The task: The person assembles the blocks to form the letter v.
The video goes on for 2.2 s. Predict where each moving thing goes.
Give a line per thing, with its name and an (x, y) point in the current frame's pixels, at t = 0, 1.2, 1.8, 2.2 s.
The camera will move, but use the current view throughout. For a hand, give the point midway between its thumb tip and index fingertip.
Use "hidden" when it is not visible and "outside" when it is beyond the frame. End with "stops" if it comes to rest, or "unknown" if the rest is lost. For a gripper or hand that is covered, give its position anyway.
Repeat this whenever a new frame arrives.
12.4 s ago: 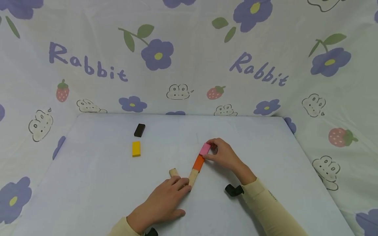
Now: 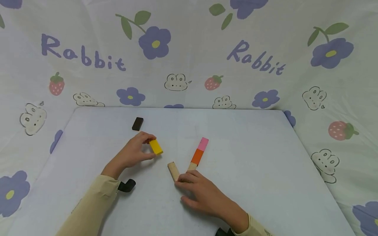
yellow block: (156, 147) (162, 150) (166, 153) (167, 155)
left hand: (162, 144) (168, 147) (171, 150) (172, 151)

